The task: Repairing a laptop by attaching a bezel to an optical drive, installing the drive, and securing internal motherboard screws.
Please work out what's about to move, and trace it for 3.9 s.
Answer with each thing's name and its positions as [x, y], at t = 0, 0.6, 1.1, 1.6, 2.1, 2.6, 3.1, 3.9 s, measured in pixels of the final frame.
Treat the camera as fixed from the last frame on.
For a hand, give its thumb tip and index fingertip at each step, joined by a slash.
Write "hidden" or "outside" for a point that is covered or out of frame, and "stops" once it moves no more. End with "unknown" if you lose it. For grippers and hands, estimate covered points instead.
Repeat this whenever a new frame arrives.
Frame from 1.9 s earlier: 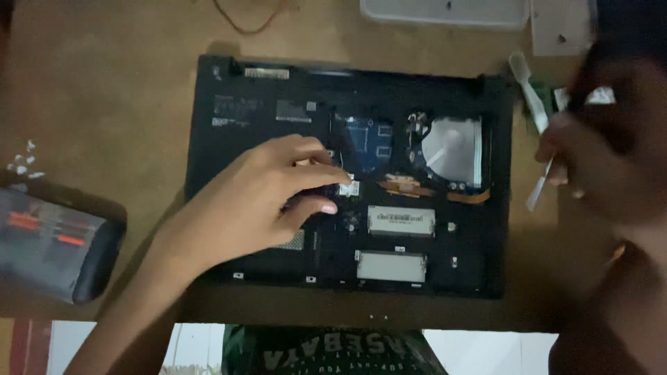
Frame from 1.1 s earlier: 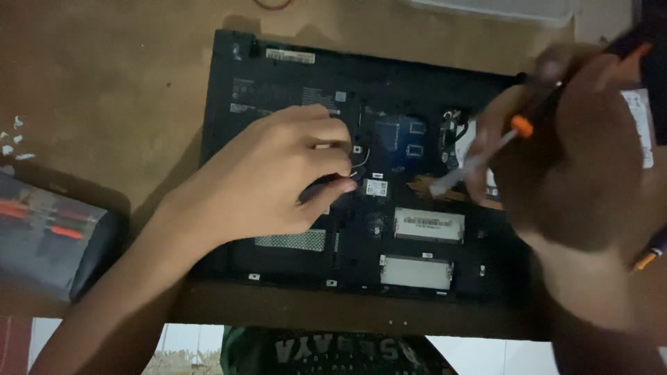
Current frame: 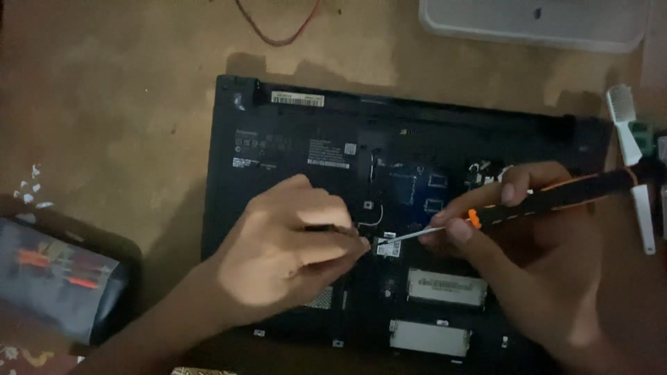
black and orange screwdriver: [538, 203] [534, 206] [531, 209] [529, 211] [529, 211] [528, 213] [528, 211] [551, 206]
left hand: [369, 250]/[362, 258] [370, 249]/[365, 254] [370, 244]/[358, 254] [365, 245]/[358, 259] [365, 247]/[361, 258] [366, 249]/[369, 257] [367, 248]/[367, 257] [376, 253]/[376, 248]
right hand: [456, 222]/[498, 202] [453, 229]/[495, 198] [455, 230]/[495, 206] [451, 232]/[494, 205] [452, 230]/[496, 207] [451, 230]/[496, 207] [451, 234]/[491, 212] [468, 227]/[515, 206]

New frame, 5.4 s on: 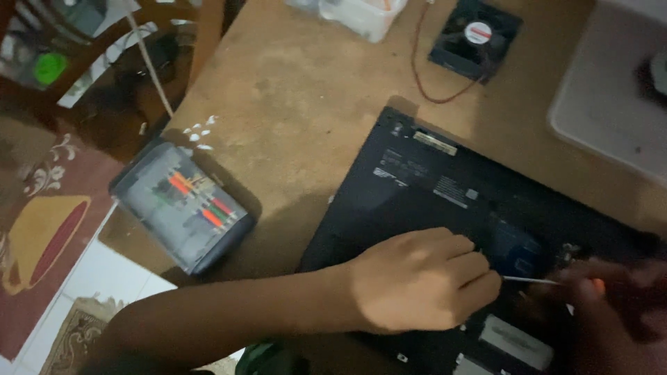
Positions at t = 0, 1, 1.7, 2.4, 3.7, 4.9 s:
black and orange screwdriver: [598, 285] [657, 302] [651, 310] outside outside [636, 343]
thin white antenna wire: hidden hidden hidden hidden [499, 295] [480, 298]
left hand: [482, 283]/[480, 290] [478, 306]/[480, 317] [499, 356]/[491, 346] [467, 341]/[482, 340] [492, 338]/[483, 336] [494, 349]/[472, 348]
right hand: [575, 276]/[611, 269] [580, 291]/[617, 282] [542, 312]/[561, 285] [625, 316]/[617, 291] [589, 335]/[587, 325] [563, 334]/[563, 325]

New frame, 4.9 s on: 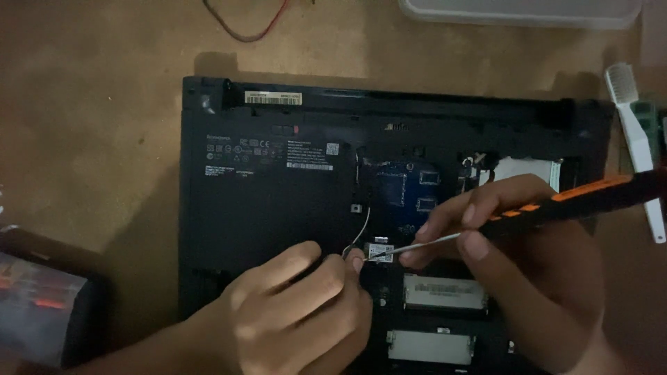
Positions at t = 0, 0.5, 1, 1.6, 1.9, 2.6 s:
black and orange screwdriver: [542, 211] [538, 213] [532, 232] [528, 258] [543, 261] [543, 256]
thin white antenna wire: [361, 231] [361, 227] [364, 222] [362, 222] [373, 224] [376, 226]
left hand: [386, 288]/[365, 295] [367, 274]/[364, 268] [352, 254]/[351, 243] [354, 266]/[357, 239] [368, 263]/[365, 254] [362, 241]/[371, 240]
right hand: [461, 234]/[462, 221] [469, 232]/[465, 217] [454, 244]/[455, 222] [442, 257]/[447, 237] [453, 262]/[458, 242] [451, 252]/[459, 233]

